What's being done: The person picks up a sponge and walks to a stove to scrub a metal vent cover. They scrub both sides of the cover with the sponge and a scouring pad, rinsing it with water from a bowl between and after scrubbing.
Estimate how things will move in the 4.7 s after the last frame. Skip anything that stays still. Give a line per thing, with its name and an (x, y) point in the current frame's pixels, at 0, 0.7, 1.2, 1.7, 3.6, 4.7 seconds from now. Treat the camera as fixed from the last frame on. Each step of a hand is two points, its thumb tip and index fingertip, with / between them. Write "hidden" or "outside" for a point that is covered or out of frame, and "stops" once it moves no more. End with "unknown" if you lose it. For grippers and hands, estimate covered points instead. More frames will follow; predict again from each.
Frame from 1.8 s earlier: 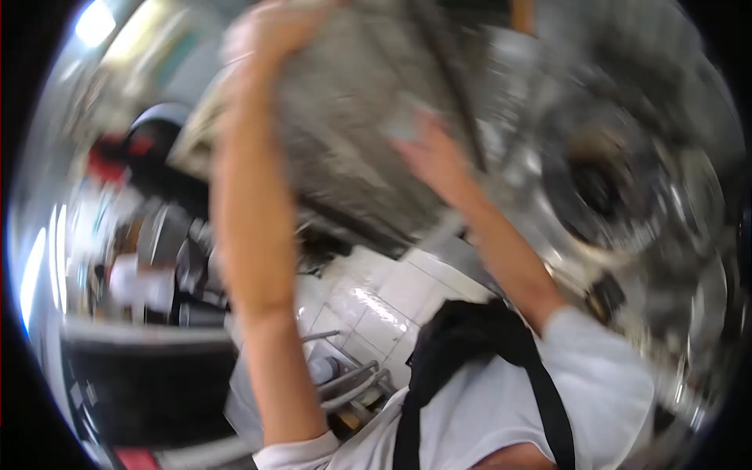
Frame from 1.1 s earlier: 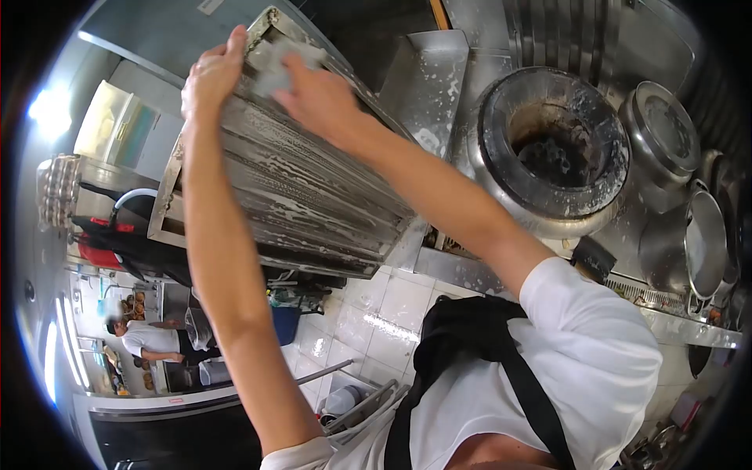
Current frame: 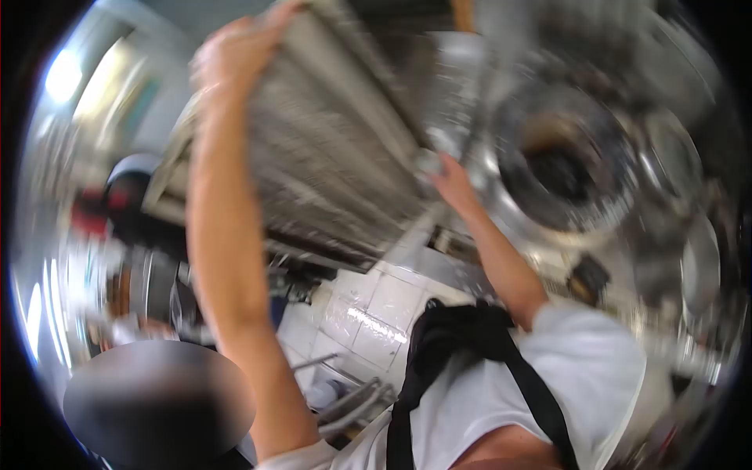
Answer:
metal baffle vent cover: (308, 147) (334, 152) (331, 158) (313, 156) (463, 142) (463, 89)
white scouring pad: (428, 164) (445, 174) (435, 177) (462, 161) (620, 273) (620, 273)
small steel bowl: hidden hidden hidden hidden (686, 166) (674, 149)
left hand: (295, 16)/(253, 31) (301, 12)/(246, 19) (285, 20)/(242, 9) (220, 75)/(217, 70) (403, 75)/(335, 48) (361, 23)/(319, 28)
right hand: (427, 176)/(434, 158) (441, 154)/(441, 137) (433, 175)/(432, 151) (459, 178)/(461, 158) (700, 186)/(700, 189) (680, 167)/(678, 163)

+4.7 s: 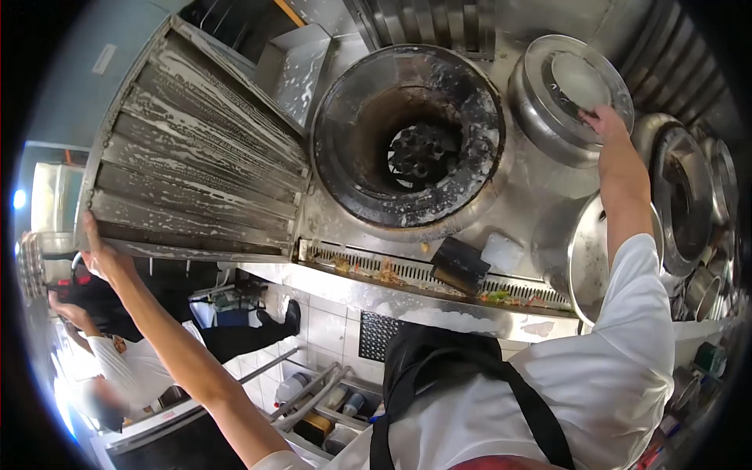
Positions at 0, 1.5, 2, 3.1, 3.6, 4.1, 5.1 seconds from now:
metal baffle vent cover: (200, 159) (169, 207) (179, 182) (166, 245) (169, 254) (172, 264) (197, 182)
small steel bowl: (580, 80) (162, 75) (131, 59) (93, 164) (104, 200) (125, 248) (157, 77)
left hand: (91, 216)/(88, 216) (101, 185)/(107, 157) (115, 105)/(125, 86) (92, 219)/(98, 198) unknown
right hand: (593, 102)/(591, 97) (179, 48)/(199, 51) (126, 45)/(140, 38) (62, 134)/(76, 126) unknown

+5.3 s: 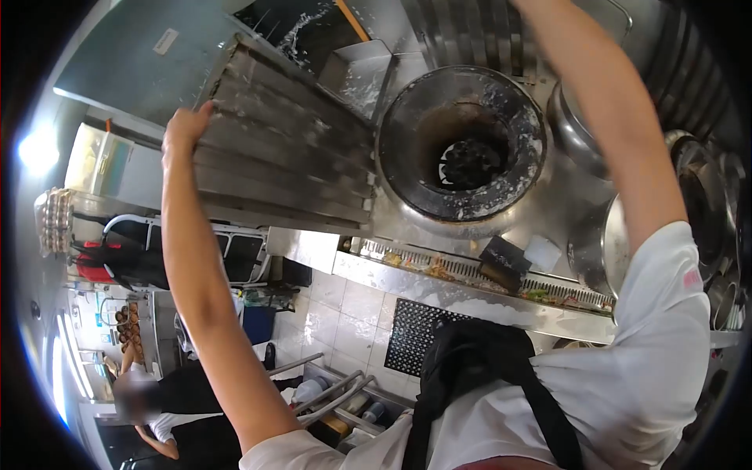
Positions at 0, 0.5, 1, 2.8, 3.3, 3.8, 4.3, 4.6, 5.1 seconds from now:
metal baffle vent cover: (288, 141) (283, 147) (280, 151) hidden (279, 155) (280, 152) (282, 148) (257, 121) (257, 155)
small steel bowl: (434, 45) (607, 106) (592, 118) hidden (284, 43) (481, 48) (602, 96) (608, 104) (608, 108)
left hand: (211, 104)/(189, 117) (190, 106)/(181, 128) (190, 192)/(181, 181) unknown
right hand: outside (626, 112)/(633, 104) (621, 122)/(619, 107) unknown

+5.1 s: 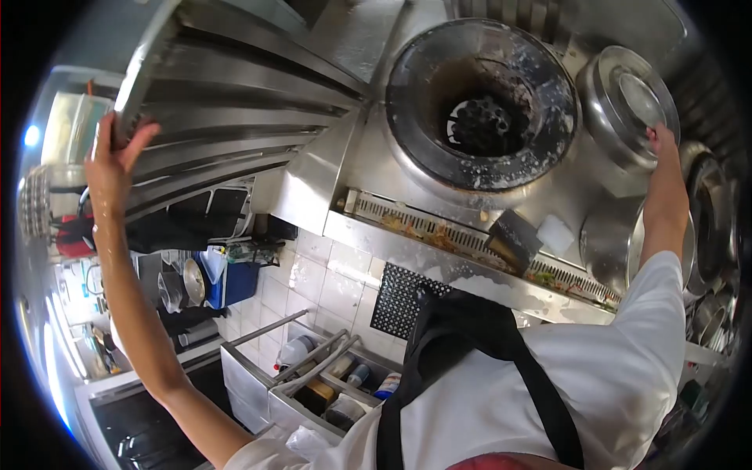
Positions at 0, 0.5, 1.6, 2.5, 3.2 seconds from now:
metal baffle vent cover: (235, 100) (307, 280) (333, 276) (183, 257) (221, 148)
small steel bowl: (642, 100) (636, 82) (505, 240) (502, 207) (419, 194)
left hand: (145, 131)/(124, 117) (291, 361)/(271, 344) (355, 340)/(350, 334) (130, 254)/(121, 239) (139, 96)/(145, 75)
right hand: (655, 121)/(652, 122) (658, 108)/(658, 107) (532, 261)/(531, 239) (530, 240)/(535, 219) (462, 208)/(468, 190)

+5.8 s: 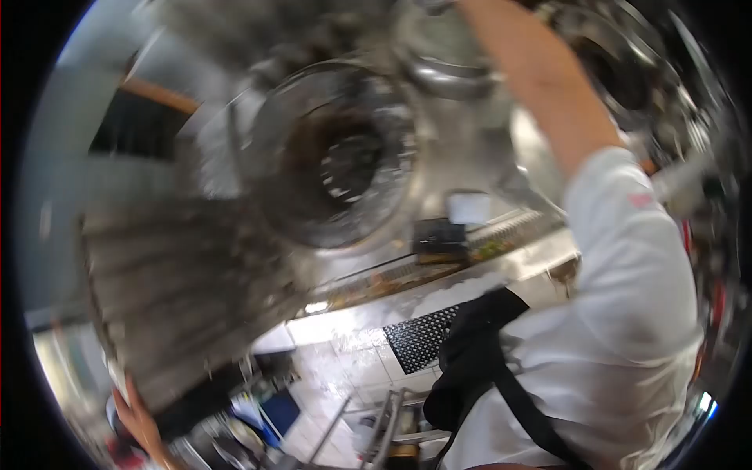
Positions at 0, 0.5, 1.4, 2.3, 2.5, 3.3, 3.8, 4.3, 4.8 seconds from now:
metal baffle vent cover: (188, 294) (174, 300) (181, 322) (167, 315) (171, 318) (186, 330) (177, 298) (180, 298) (180, 327)
small steel bowl: hidden (452, 15) (90, 293) (101, 176) (132, 139) (375, 15) (465, 10) (456, 30) hidden
left hand: (125, 384)/(121, 374) (125, 376)/(108, 365) (107, 340)/(88, 320) (98, 317)/(88, 313) unknown
right hand: outside (473, 22)/(470, 21) (74, 260)/(74, 258) (110, 143)/(111, 131) unknown

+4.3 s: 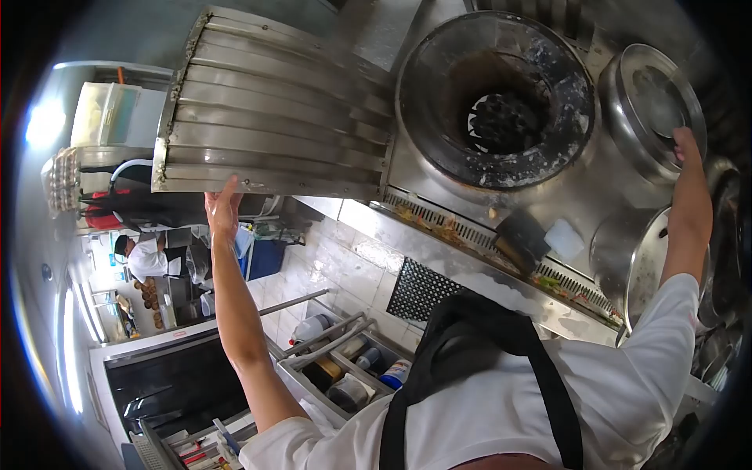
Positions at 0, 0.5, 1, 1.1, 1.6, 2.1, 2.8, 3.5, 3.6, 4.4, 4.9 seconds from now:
metal baffle vent cover: (276, 112) (257, 136) (199, 174) (223, 183) (205, 165) (254, 110) (198, 158) (211, 144) (179, 171) (244, 117) (209, 129)
black and yellow sponge: (521, 242) (521, 242) (521, 242) (521, 242) (521, 242) (521, 242) (521, 242) (521, 242) (521, 242) (521, 242) (502, 238)
left hand: (235, 177)/(223, 167) (229, 182)/(215, 173) (250, 205)/(210, 179) (269, 205)/(214, 188) (303, 218)/(268, 178) (356, 192)/(339, 167) (315, 190)/(283, 173) (315, 216)/(291, 198) (286, 215)/(257, 197) (145, 97)/(141, 79) (136, 115)/(132, 118)
right hand: (678, 129)/(678, 132) (527, 15)/(528, 4) (126, 152)/(148, 107) (134, 182)/(162, 128) (199, 183)/(197, 182) (165, 140)/(165, 131) (100, 243)/(86, 244) (137, 176)/(136, 159) (133, 169)/(135, 149) (513, 222)/(522, 221) (507, 247)/(511, 233)

